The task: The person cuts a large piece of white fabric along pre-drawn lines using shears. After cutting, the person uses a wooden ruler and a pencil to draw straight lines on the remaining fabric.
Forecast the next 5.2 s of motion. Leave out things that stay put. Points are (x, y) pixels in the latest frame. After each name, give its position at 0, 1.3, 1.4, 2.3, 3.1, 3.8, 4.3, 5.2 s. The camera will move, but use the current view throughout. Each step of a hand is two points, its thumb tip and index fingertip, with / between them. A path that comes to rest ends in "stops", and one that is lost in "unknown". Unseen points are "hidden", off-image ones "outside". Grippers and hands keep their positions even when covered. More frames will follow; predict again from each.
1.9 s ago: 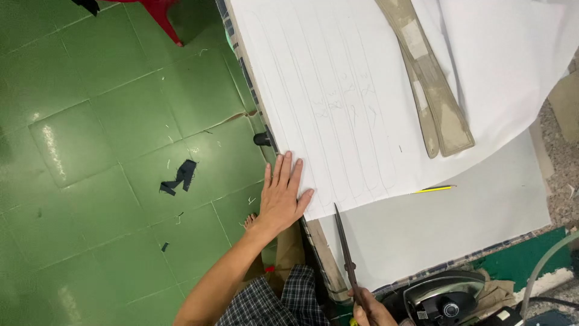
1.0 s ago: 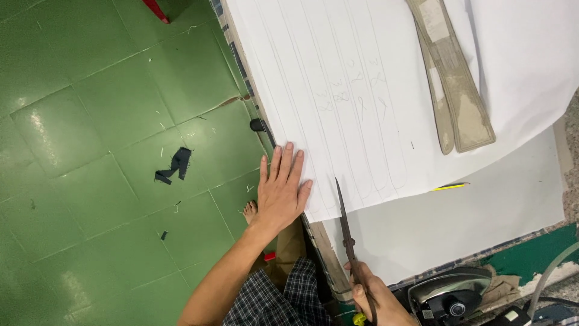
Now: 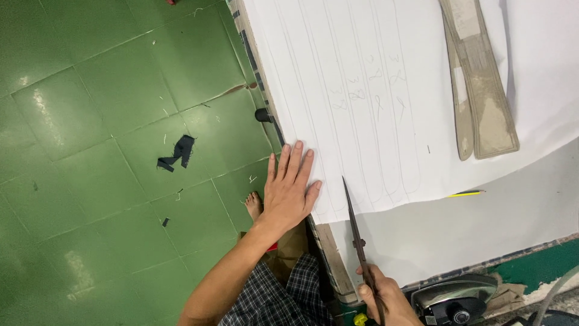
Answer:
large dark tailor's shears: (358, 244) (354, 216) (354, 218) (346, 183) (341, 160) (340, 154) (334, 125) (333, 118)
large white fabric: (425, 91) (423, 58) (422, 56) (420, 16) outside outside outside outside
left hand: (319, 182)/(311, 151) (318, 180)/(307, 141) (319, 181)/(307, 141) (312, 155)/(299, 111) (308, 127)/(292, 75) (308, 125)/(292, 76) (298, 81)/(280, 25) (297, 82)/(281, 28)
right hand: (361, 283)/(355, 274) (355, 252)/(350, 248) (358, 254)/(350, 251) (352, 218)/(340, 217) (348, 191)/(335, 195) (342, 184)/(338, 195) (341, 152)/(328, 167) (336, 146)/(330, 162)

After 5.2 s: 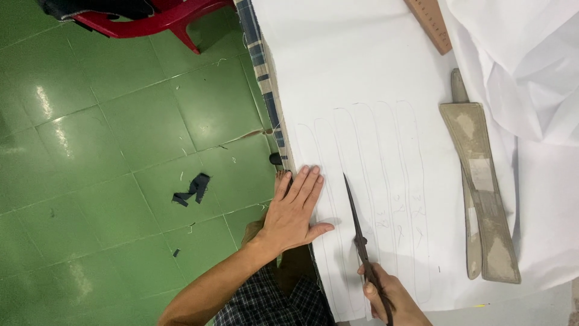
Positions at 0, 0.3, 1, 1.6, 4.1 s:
large dark tailor's shears: (360, 241) (357, 227) (353, 210) (349, 193) hidden
large white fabric: (430, 131) (432, 120) (429, 108) (429, 98) (520, 207)
left hand: (335, 227)/(322, 176) (333, 196)/(317, 143) (331, 194)/(317, 142) (329, 194)/(315, 142) (415, 314)/(409, 277)
right hand: (366, 282)/(355, 277) (367, 265)/(349, 259) (359, 248)/(348, 244) (358, 230)/(343, 223) unknown

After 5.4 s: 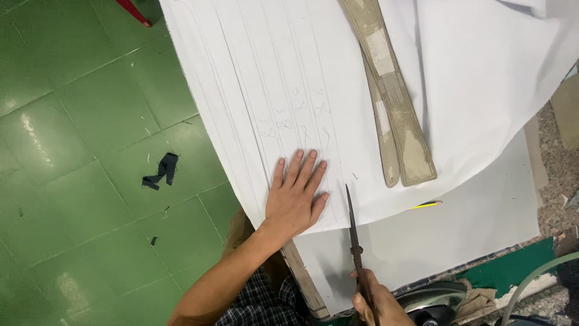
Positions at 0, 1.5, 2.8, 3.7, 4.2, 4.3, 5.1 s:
large dark tailor's shears: (356, 251) (354, 220) (349, 183) (345, 160) (344, 153) (345, 153) (333, 112)
large white fabric: (407, 81) (401, 51) (392, 14) outside outside outside outside
left hand: (328, 193)/(325, 161) (323, 173)/(319, 137) (316, 132)/(312, 93) (309, 99)/(305, 55) (308, 99)/(304, 55) (307, 92)/(302, 47) (300, 58)/(297, 11)
right hand: (354, 291)/(347, 277) (353, 256)/(345, 248) (348, 217)/(338, 212) (344, 194)/(343, 182) (343, 187)/(338, 186) (348, 185)/(341, 185) (332, 142)/(329, 156)

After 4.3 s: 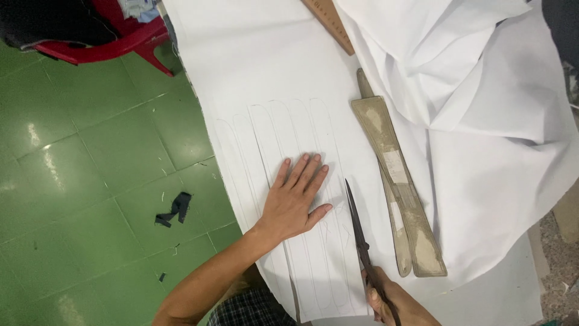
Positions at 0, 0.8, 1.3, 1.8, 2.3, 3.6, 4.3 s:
large dark tailor's shears: (363, 247) (353, 213) (356, 213) (345, 183) (347, 182) (350, 257) (268, 257)
large white fabric: (403, 113) (398, 94) (394, 91) (391, 83) (392, 83) (398, 82) (390, 53)
left hand: (332, 204)/(328, 164) (326, 176)/(324, 136) (325, 176)/(318, 131) (324, 176)/(313, 128) (325, 175)/(314, 127) (327, 180)/(316, 133) (278, 178)/(311, 149)
right hand: (367, 286)/(358, 274) (353, 249)/(348, 250) (357, 250)/(350, 249) (345, 218)/(344, 220) (346, 216)/(346, 221) (324, 287)/(340, 277) (246, 255)/(286, 269)

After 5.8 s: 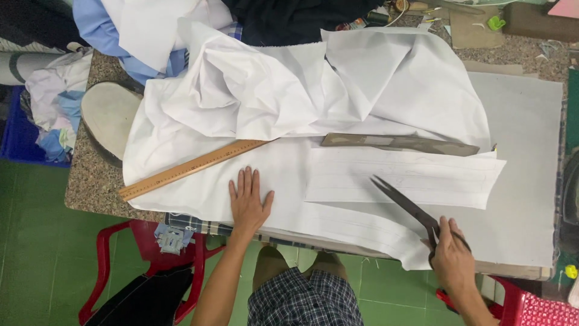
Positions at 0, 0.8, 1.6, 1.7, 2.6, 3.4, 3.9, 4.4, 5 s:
large dark tailor's shears: (425, 220) (414, 228) (377, 232) (363, 250) (262, 280) (264, 252) (264, 270) (264, 277) (422, 245)
large white fabric: (299, 122) (302, 125) (288, 130) (288, 130) (287, 129) (283, 129) (288, 130) (288, 130) (295, 126)
left hand: (272, 192)/(255, 170) (263, 183)/(247, 160) (255, 194)/(243, 169) (261, 202)/(256, 176) (267, 205)/(278, 185) (263, 197)/(271, 179) (260, 208)/(267, 185) (275, 186)/(282, 178) (323, 232)/(329, 222)
right hand: (425, 241)/(442, 220) (415, 241)/(424, 237) (350, 249)/(375, 252) (332, 266)/(355, 268) (246, 308)/(245, 299) (246, 276)/(251, 269) (250, 296)/(248, 291) (253, 304)/(254, 297) (393, 252)/(419, 264)

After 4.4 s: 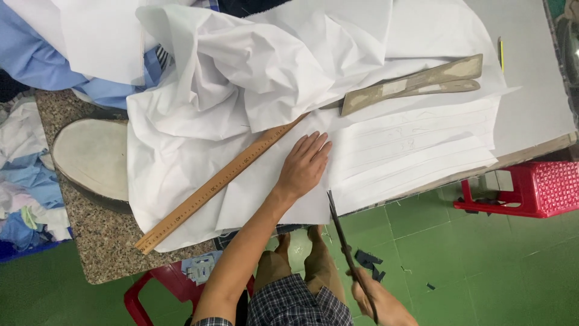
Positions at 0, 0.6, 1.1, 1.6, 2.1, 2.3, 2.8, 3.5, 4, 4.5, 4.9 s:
large dark tailor's shears: (346, 251) (482, 152) outside (476, 118) (501, 131) (502, 135) (371, 249) (337, 216) (341, 220) (324, 215) (321, 197)
large white fabric: (308, 95) (313, 88) (313, 88) (313, 88) (316, 89) (319, 91) (307, 97) (303, 100) (303, 100) (303, 98) (307, 97)
narrow strip of white fabric: (414, 172) (416, 168) (447, 164) outside outside outside hidden hidden hidden hidden hidden
left hand: (326, 156)/(330, 144) (386, 181)/(389, 169) (495, 142)/(481, 140) (422, 1)/outside (334, 147)/(318, 128) (330, 157)/(317, 133) (315, 172)/(312, 151) (309, 172)/(307, 154) (306, 170)/(305, 152) (301, 171)/(302, 153) (296, 169)/(298, 153)
right hand: (353, 280)/(344, 275) (457, 172)/(485, 171) (541, 114)/(553, 95) (476, 137)/(483, 116) (500, 148)/(511, 135) (491, 160)/(507, 155) (380, 275)/(376, 266) (341, 248)/(338, 240) (339, 245)/(342, 241) (320, 241)/(316, 235) (311, 218)/(309, 234)

